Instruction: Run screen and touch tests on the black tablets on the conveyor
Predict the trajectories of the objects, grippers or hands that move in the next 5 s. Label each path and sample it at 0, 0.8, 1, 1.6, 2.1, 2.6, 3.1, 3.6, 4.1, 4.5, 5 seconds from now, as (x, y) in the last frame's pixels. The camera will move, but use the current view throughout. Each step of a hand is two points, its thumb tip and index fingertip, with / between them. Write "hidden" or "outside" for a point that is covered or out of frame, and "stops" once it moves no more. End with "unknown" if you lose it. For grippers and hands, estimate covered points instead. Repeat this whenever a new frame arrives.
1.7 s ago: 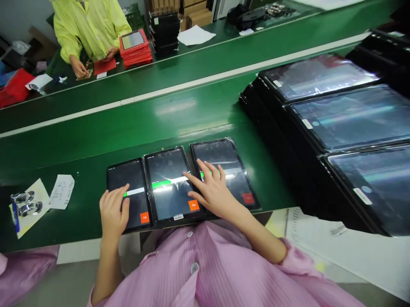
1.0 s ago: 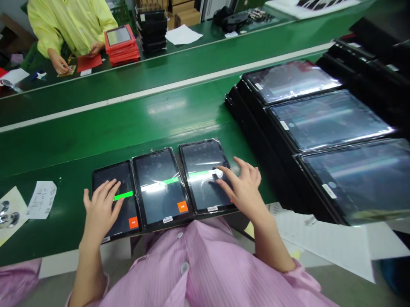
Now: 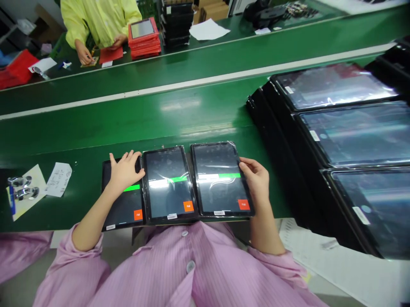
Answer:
left hand: (142, 168)/(141, 156) (142, 164)/(142, 157) (141, 161)/(142, 153) (179, 169)/(187, 162) (179, 168)/(185, 157) (170, 163)/(174, 149) (113, 165)/(110, 158) (105, 204)/(103, 199) (105, 214)/(103, 203) (103, 215)/(102, 202) (97, 212)/(96, 203)

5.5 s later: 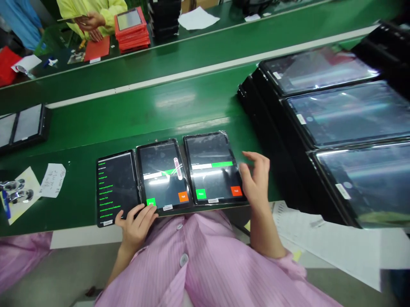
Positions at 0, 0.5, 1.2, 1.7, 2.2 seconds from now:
left hand: (153, 214)/(157, 206) (135, 184)/(130, 169) (135, 154)/(130, 151) (155, 151)/(165, 140) (173, 152)/(178, 146)
right hand: (240, 163)/(239, 154) (209, 201)/(203, 195) (230, 137)/(228, 133) (229, 142)/(228, 141) (230, 141)/(236, 136)

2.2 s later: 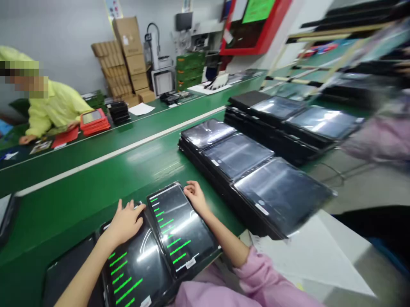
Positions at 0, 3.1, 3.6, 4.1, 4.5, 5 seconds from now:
black tablet: (72, 277) (216, 123) (197, 137) stops
black tablet: (136, 263) (244, 149) (237, 151) stops
black tablet: (183, 229) (309, 198) (294, 191) (282, 185) stops
left hand: (139, 217)/(144, 207) (186, 116)/(188, 123) (178, 143)/(180, 143) (164, 182)/(167, 181) (163, 185)/(165, 183) (68, 206)/(76, 197)
right hand: (184, 190)/(188, 184) (327, 212)/(322, 201) unknown

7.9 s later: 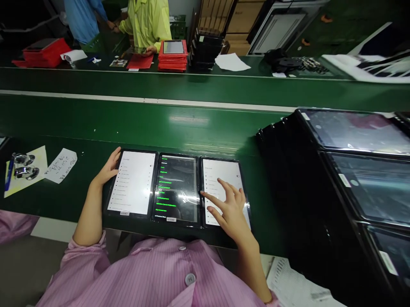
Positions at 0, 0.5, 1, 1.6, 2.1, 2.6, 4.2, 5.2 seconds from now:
left hand: (122, 171)/(120, 147) (119, 171)/(118, 147) (118, 184)/(116, 152) (119, 182)/(116, 151) (121, 175)/(115, 149) (117, 161)/(117, 146) (141, 166)/(150, 164) (151, 150)/(153, 149)
right hand: (210, 203)/(204, 194) (186, 207)/(182, 194) (186, 209)/(186, 190) (215, 207)/(214, 195) (177, 207)/(176, 190) (167, 208)/(168, 189) (180, 170)/(187, 159) (218, 171)/(218, 163)

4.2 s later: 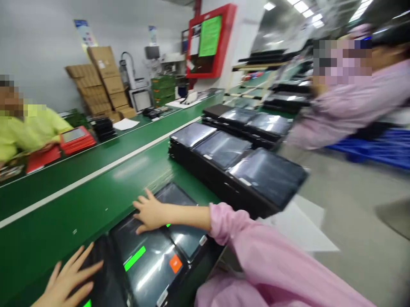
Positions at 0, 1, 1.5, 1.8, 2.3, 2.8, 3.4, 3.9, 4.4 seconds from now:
black tablet: (90, 281) (90, 281) (90, 281) outside outside outside outside stops
left hand: (89, 280)/(102, 260) (91, 246)/(95, 239) (92, 250)/(94, 239) (91, 245)/(96, 248) (81, 247)/(86, 249) (75, 254)/(81, 249) (135, 219)/(128, 212) (137, 212)/(135, 206) (142, 212)/(138, 207)
right hand: (134, 235)/(135, 217) (162, 205)/(159, 197) (152, 212)/(145, 201) (175, 187)/(170, 189) (176, 172)/(167, 175) (175, 172)/(168, 176) (163, 176)/(164, 185) stops

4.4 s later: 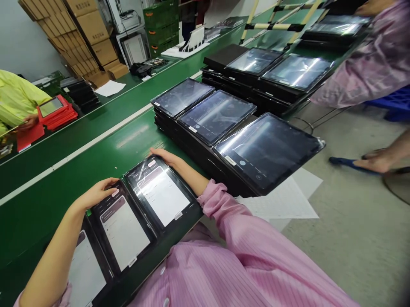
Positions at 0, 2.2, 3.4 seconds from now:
left hand: (120, 189)/(123, 182) (61, 299)/(41, 283) (95, 262)/(86, 251)
right hand: (146, 151)/(149, 160) (152, 199)/(148, 182) (168, 191)/(165, 180)

